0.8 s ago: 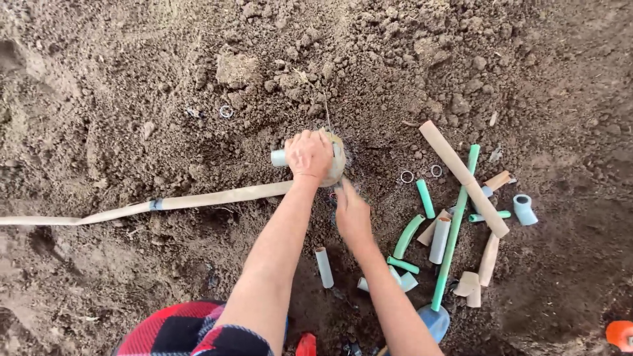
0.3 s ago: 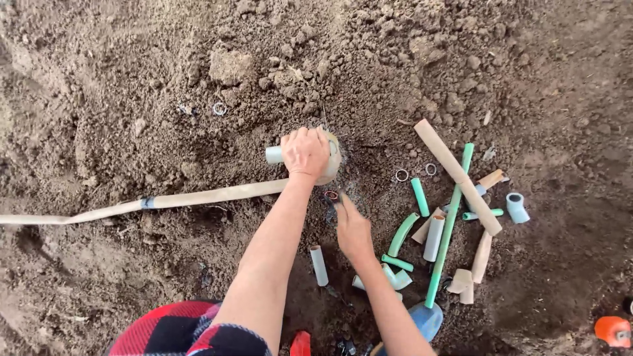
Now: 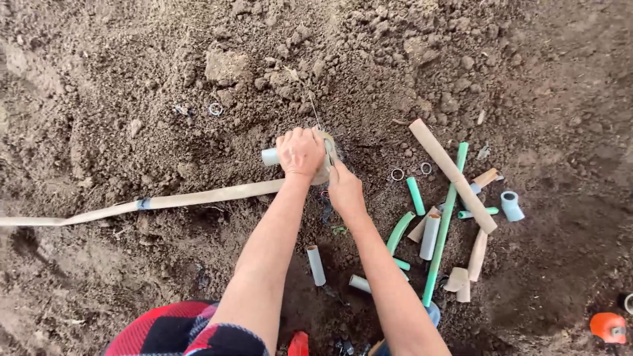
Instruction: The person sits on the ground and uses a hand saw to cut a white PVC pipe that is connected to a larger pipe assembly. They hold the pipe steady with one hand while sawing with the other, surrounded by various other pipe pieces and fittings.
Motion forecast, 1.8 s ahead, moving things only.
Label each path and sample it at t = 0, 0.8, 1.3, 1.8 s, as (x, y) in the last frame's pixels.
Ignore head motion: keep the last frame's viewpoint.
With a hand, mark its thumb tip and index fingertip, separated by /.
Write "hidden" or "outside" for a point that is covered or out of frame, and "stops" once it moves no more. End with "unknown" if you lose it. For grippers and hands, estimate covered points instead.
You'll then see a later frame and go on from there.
small hand saw: (323, 138) (330, 161) (326, 151) (327, 131)
right hand: (333, 169)/(336, 159) (338, 196)/(340, 188) (334, 185)/(337, 176) (337, 169)/(339, 165)

